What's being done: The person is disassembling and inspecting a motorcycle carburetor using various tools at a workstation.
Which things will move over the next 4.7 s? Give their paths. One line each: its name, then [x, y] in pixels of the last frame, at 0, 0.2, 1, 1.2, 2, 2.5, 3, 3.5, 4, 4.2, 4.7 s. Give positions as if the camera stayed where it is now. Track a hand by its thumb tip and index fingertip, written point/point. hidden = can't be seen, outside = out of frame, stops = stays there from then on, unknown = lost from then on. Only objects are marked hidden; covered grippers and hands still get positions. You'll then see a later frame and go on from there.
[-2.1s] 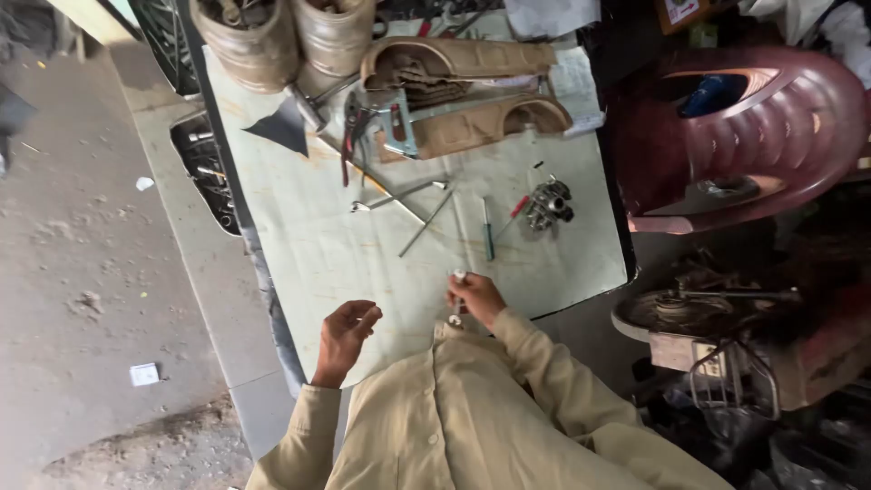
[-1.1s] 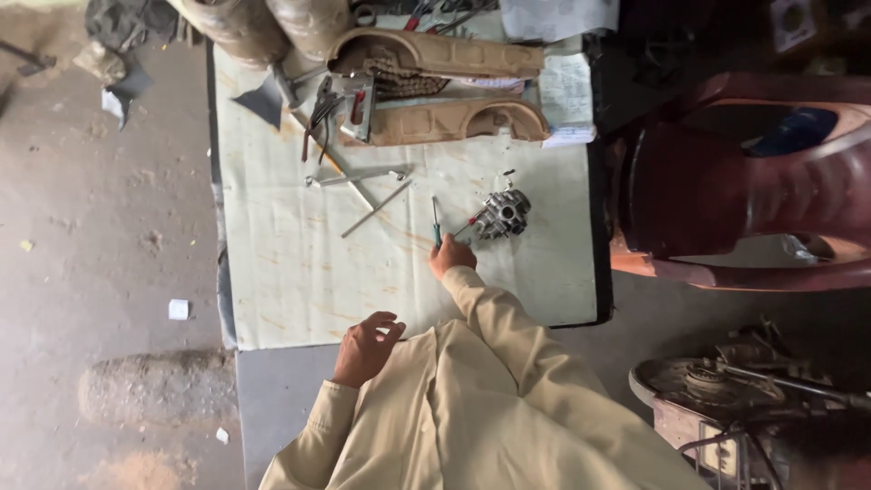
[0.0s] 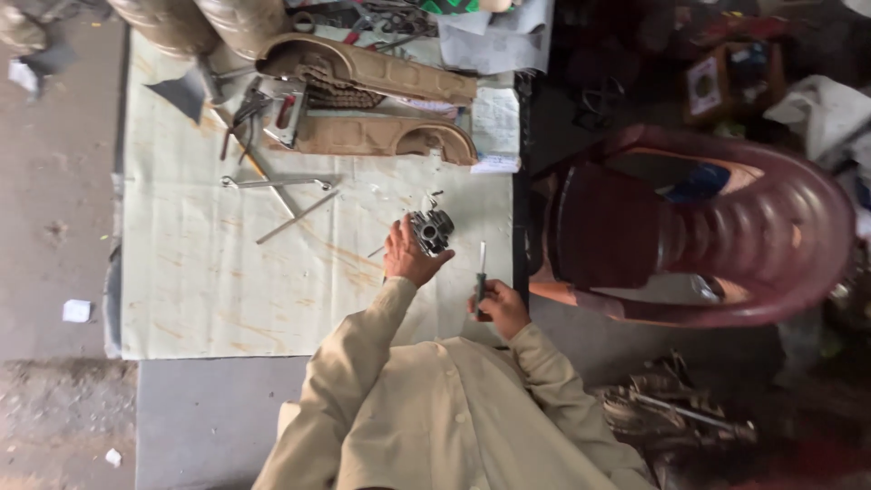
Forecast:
metal carburetor: [431, 231] [439, 224] [458, 267] [461, 276] [414, 304] [354, 336] [302, 337] [296, 294] [322, 262] [321, 246] [321, 242]
green-handled screwdriver: [480, 279] [487, 262] [504, 244] [490, 249] [463, 257] [457, 260] stops
small wrench with yellow band: hidden [389, 280] [389, 280] [389, 280] [389, 280] [389, 280] [375, 271] [382, 263] [350, 253] [352, 243] [363, 246]
left hand: [451, 256]/[404, 214] [460, 250]/[413, 205] [460, 296]/[433, 244] [458, 306]/[443, 243] [390, 332]/[404, 279] [314, 350]/[342, 306] [252, 318]/[290, 288] [270, 278]/[309, 263] [291, 246]/[321, 238] [316, 274]/[294, 234] [339, 270]/[306, 219]
right hand: [480, 300]/[474, 290] [496, 283]/[484, 275] [504, 261]/[499, 262] [488, 256]/[479, 260] [463, 258]/[462, 269] [394, 271]/[402, 270] [363, 277]/[375, 275] [369, 271]/[365, 272] [311, 266]/[335, 255] [312, 252]/[338, 245] [352, 243]/[349, 255]

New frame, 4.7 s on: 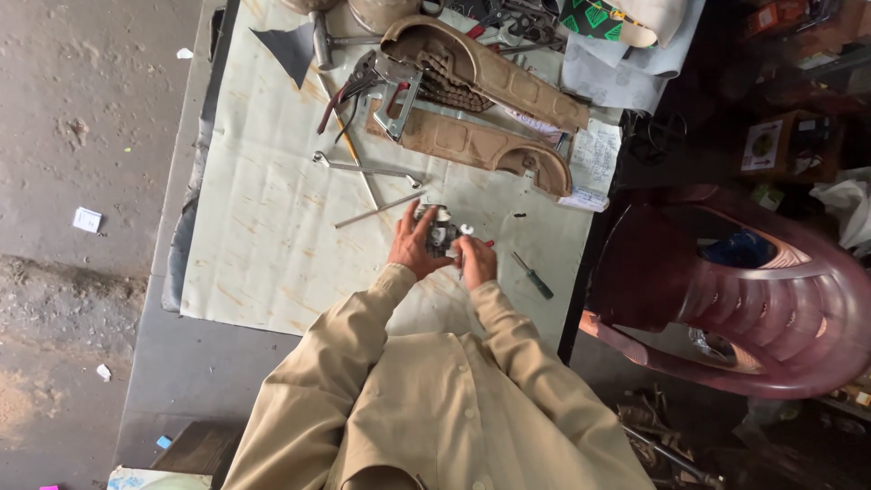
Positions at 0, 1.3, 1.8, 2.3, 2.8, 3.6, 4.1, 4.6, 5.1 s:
metal carburetor: [437, 230] [465, 232] [470, 223] [469, 223] [474, 224] [472, 226] [464, 227] [474, 226] [477, 228]
small wrench with yellow band: [464, 240] [474, 251] [479, 231] [478, 233] [486, 230] [478, 246] [466, 262] [489, 252] [493, 223]
left hand: [451, 262]/[432, 205] [470, 255]/[453, 206] [477, 245]/[460, 197] [480, 241]/[446, 198] [473, 253]/[459, 197] [486, 248]/[444, 204] [462, 241]/[440, 207] [492, 249]/[447, 206] [487, 252]/[450, 206]
right hand: [464, 237]/[455, 247] [481, 253]/[476, 251] [485, 234]/[486, 238] [482, 235]/[488, 244] [493, 239]/[502, 242] [482, 240]/[480, 259] [477, 236]/[462, 252] [489, 235]/[487, 251] [500, 220]/[505, 215]

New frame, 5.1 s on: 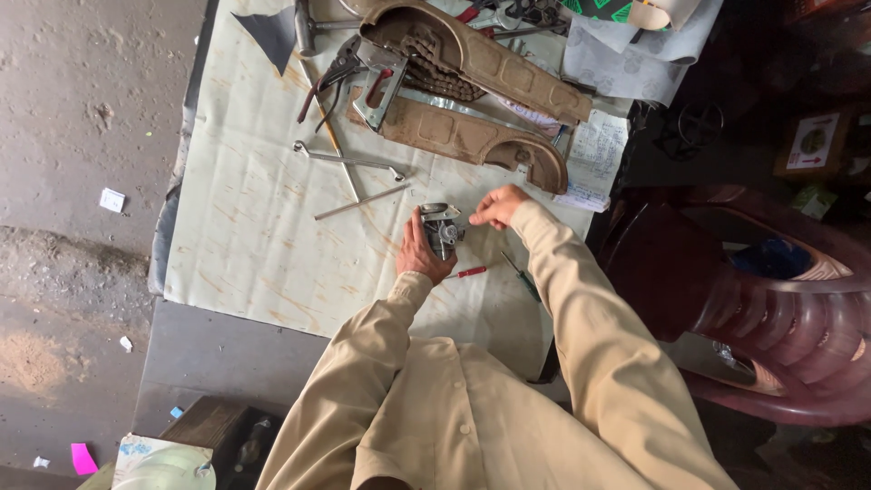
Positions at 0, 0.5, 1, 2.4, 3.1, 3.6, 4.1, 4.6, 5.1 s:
small wrench with yellow band: [470, 222] [450, 216] hidden [468, 209] [461, 238] [456, 260] [477, 234] [436, 211] [450, 231]
left hand: [452, 254]/[413, 205] [452, 256]/[412, 206] [452, 261]/[426, 226] [452, 255]/[416, 206] [451, 254]/[423, 214] [452, 253]/[413, 205] stops
right hand: [471, 220]/[478, 215] [445, 191]/[444, 186] [388, 232]/[389, 225] [471, 196]/[471, 186] [406, 250]/[397, 244] [464, 290]/[455, 289] [493, 234]/[472, 217] [437, 200]/[415, 187] [404, 270]/[403, 263]

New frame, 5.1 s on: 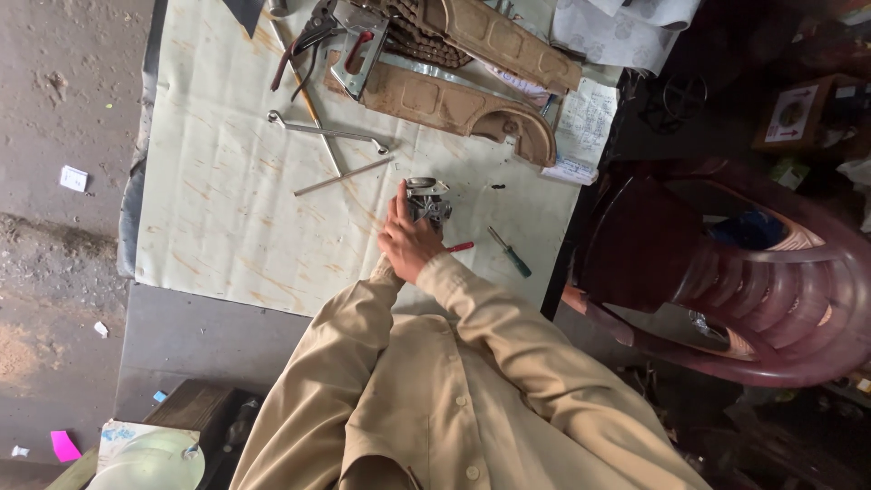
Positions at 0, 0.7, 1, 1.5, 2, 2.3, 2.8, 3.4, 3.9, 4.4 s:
metal carburetor: [427, 203] [426, 207] [428, 206] [425, 219] [430, 206] [429, 208] [431, 208] [418, 228] [416, 231] [412, 234]
small wrench with yellow band: [439, 208] [457, 234] [465, 204] [453, 214] [440, 226] [430, 233] [473, 251] [481, 243] [480, 261] [480, 261]
left hand: [441, 229]/[403, 182] [437, 232]/[398, 182] [437, 232]/[399, 181] [439, 231]/[401, 188] [419, 222]/[403, 188] [424, 228]/[401, 182] [441, 233]/[401, 181] [430, 254]/[388, 201] [425, 253]/[390, 207] [426, 261]/[387, 209]
right hand: [392, 249]/[391, 242] [469, 251]/[461, 231] [477, 202]/[471, 192] [398, 174]/[398, 165] [396, 245]/[393, 235] [409, 268]/[412, 261] [482, 262]/[478, 242] [476, 249]/[481, 238] [414, 248]/[422, 236] [416, 242]/[421, 240]

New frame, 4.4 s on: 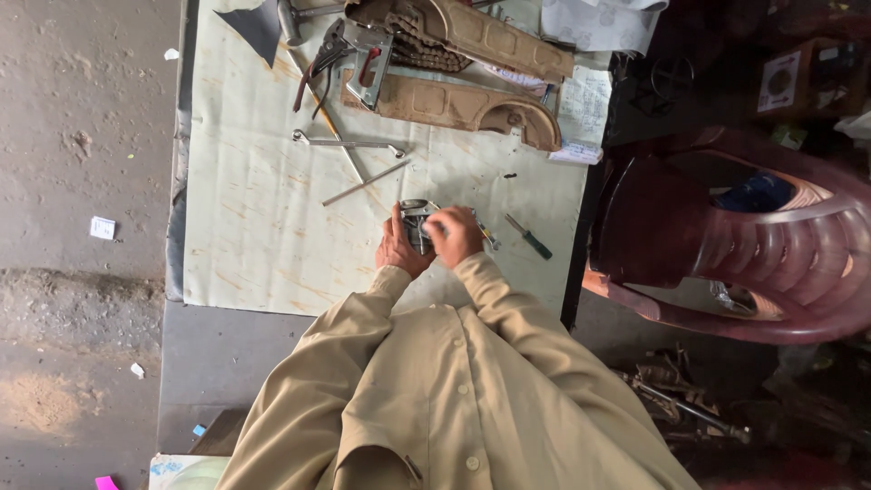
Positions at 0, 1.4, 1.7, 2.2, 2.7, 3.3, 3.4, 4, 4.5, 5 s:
left hand: [434, 248]/[392, 202] [435, 248]/[392, 199] [433, 240]/[393, 198] [432, 237]/[392, 199] [432, 242]/[392, 199] [435, 248]/[393, 198] [436, 248]/[393, 198] [435, 249]/[394, 198] [435, 249]/[396, 198] [427, 236]/[422, 222]

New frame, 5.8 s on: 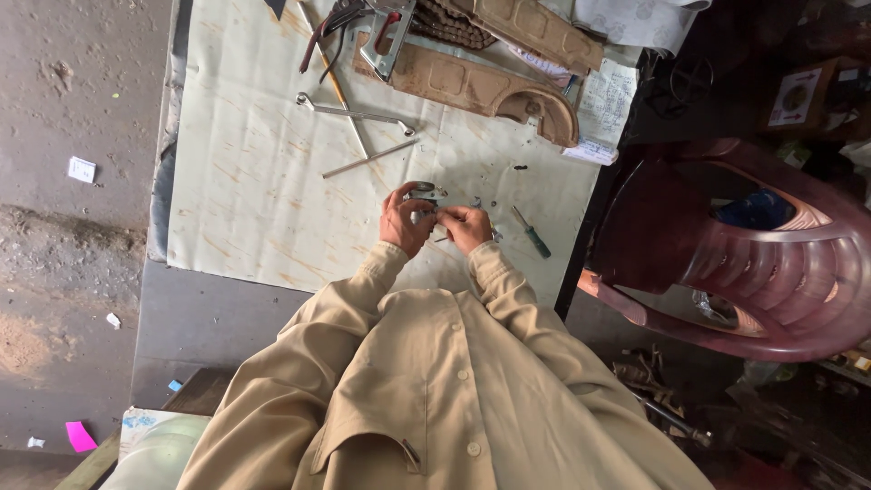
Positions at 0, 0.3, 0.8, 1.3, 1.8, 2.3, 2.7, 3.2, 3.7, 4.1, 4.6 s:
left hand: [432, 220]/[429, 208] [430, 219]/[431, 209] [428, 216]/[427, 206] [430, 221]/[433, 205] [428, 226]/[417, 198] [416, 208]/[411, 197] [418, 203]/[412, 193] [423, 207]/[421, 195] [422, 210]/[423, 199] [420, 209]/[415, 198] [437, 224]/[417, 197]
right hand: [438, 216]/[435, 215] [440, 213]/[436, 214] [436, 212]/[434, 215] [440, 213]/[438, 215] [494, 205]/[492, 209] [462, 215]/[461, 213] [432, 200]/[432, 198] [432, 201]/[432, 199] [432, 203]/[433, 205] [441, 200]/[433, 198] [448, 207]/[434, 197]

